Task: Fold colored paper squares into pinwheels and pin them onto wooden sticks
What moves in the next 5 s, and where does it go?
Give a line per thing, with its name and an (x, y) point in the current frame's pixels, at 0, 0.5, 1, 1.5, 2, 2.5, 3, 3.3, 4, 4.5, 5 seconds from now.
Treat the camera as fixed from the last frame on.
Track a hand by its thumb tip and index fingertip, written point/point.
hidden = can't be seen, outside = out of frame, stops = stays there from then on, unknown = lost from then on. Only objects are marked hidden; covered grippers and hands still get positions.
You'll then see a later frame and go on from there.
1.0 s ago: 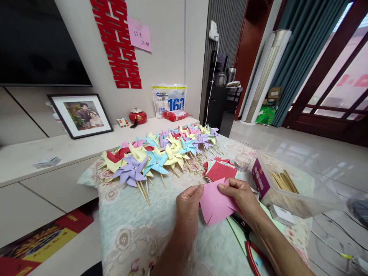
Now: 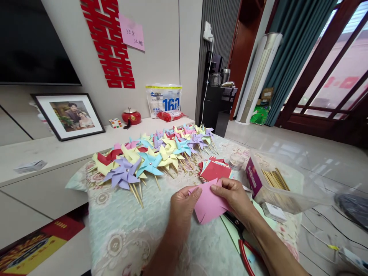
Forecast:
pink pinwheel paper: (209, 201) (209, 201) (205, 192) (206, 213) (202, 200) (206, 203) (208, 201) (206, 198) (209, 179) (199, 185) (195, 185)
left hand: (204, 187)/(203, 187) (204, 188)/(203, 190) (197, 183)/(198, 183) (210, 197)/(207, 200) (200, 186)/(200, 188) (201, 187)/(201, 192) (202, 187)/(200, 193) (199, 185)/(199, 189) (198, 183)/(200, 190) (199, 184)/(199, 178) (197, 185)/(194, 179)
right hand: (210, 187)/(217, 194) (213, 182)/(217, 192) (213, 188)/(212, 173) (210, 203)/(203, 183) (212, 189)/(215, 193) (210, 187)/(215, 193) (213, 184)/(215, 192) (209, 192)/(214, 193) (220, 180)/(218, 181) (213, 192)/(204, 195) (207, 197)/(202, 197)

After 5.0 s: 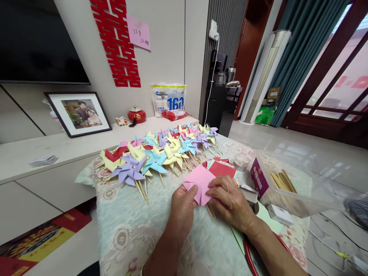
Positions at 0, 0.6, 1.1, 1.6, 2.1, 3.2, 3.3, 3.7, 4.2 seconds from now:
pink pinwheel paper: (200, 183) (202, 182) (203, 183) (204, 183) (203, 183) (216, 215) (216, 216) (216, 216) (214, 197)
left hand: (202, 184)/(199, 178) (205, 187)/(203, 181) (206, 187)/(204, 183) (209, 188)/(205, 186) (209, 188)/(203, 183) (214, 216)/(215, 201) (215, 217)/(217, 201) (212, 216)/(217, 204) (214, 193)/(216, 194)
right hand: (212, 196)/(207, 196) (212, 193)/(210, 198) (214, 190)/(215, 198) (214, 189)/(216, 198) (214, 190)/(216, 199) (215, 211)/(208, 177) (215, 213)/(207, 178) (217, 215)/(206, 179) (216, 197)/(216, 168)

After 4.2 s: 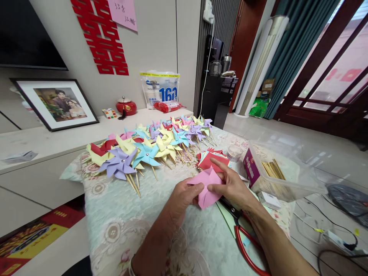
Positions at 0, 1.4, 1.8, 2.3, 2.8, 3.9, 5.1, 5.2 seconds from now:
pink pinwheel paper: (206, 187) (189, 178) (189, 178) (190, 178) (190, 177) (195, 180) stops
left hand: (206, 184)/(208, 185) (193, 178)/(191, 183) (193, 179)/(191, 184) (195, 180)/(194, 187) (194, 181)/(190, 188) (204, 184)/(202, 184) stops
right hand: (208, 187)/(209, 159) (201, 192)/(194, 195) (200, 195)/(194, 201) (199, 195)/(196, 203) (197, 195)/(197, 202) (205, 181)/(203, 185) stops

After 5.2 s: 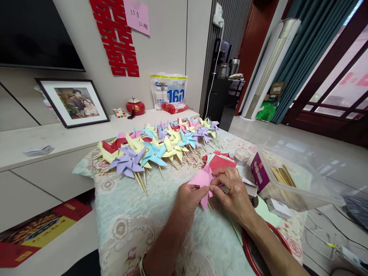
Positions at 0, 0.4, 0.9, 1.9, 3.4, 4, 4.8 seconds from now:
pink pinwheel paper: (204, 182) (205, 183) (211, 191) (214, 197) (213, 184) (214, 180) (198, 177)
left hand: (213, 188)/(211, 189) (214, 193)/(213, 185) (214, 201)/(219, 188) (209, 205)/(214, 189) (213, 184)/(208, 182) (218, 182)/(217, 175) (198, 177)/(196, 174)
right hand: (212, 184)/(212, 188) (212, 186)/(214, 187) (218, 181)/(221, 157) (213, 196)/(214, 162) (211, 184)/(219, 162) (214, 181)/(222, 162) (219, 178)/(222, 164)

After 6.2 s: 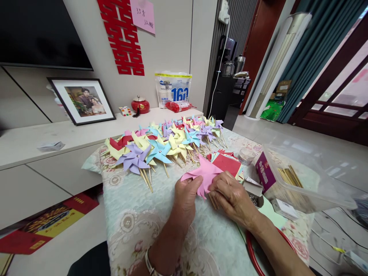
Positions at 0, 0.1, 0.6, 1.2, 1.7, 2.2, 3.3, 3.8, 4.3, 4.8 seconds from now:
pink pinwheel paper: (204, 176) (204, 175) (209, 177) (211, 179) (211, 180) (212, 180) (218, 204) (220, 206) (220, 206) (223, 184)
left hand: (207, 176)/(205, 171) (207, 176)/(205, 169) (212, 179)/(210, 176) (211, 183)/(209, 181) (212, 184)/(209, 184) (213, 185)/(208, 187) (215, 204)/(215, 191) (216, 208)/(217, 197) (219, 206)/(218, 196) (212, 181)/(212, 189)
right hand: (213, 189)/(210, 194) (214, 188)/(211, 194) (217, 185)/(216, 190) (218, 185)/(218, 191) (218, 186)/(217, 190) (218, 187)/(217, 191) (219, 200)/(217, 164) (222, 208)/(211, 170) (225, 207)/(210, 171) (226, 187)/(226, 158)

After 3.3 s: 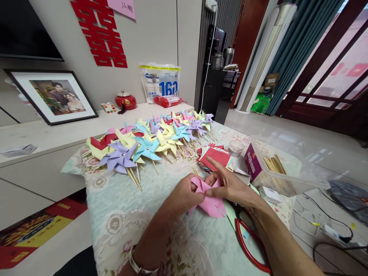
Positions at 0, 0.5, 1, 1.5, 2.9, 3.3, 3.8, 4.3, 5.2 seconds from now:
pink pinwheel paper: (208, 196) (209, 199) (209, 198) (212, 177) (203, 175) (191, 172) (192, 171) (197, 172) (200, 174)
left hand: (205, 197)/(204, 185) (205, 201)/(206, 190) (208, 199)/(207, 189) (200, 175)/(201, 182) (204, 172)/(205, 172) (192, 169)/(192, 170) (196, 170)/(196, 174) (202, 174)/(200, 179) (204, 176)/(202, 182)
right hand: (207, 193)/(206, 158) (211, 200)/(200, 164) (213, 199)/(199, 165) (215, 179)/(215, 151) (205, 175)/(206, 156) (208, 180)/(201, 175) (204, 183)/(201, 187) (205, 179)/(205, 185) (208, 178)/(208, 185)

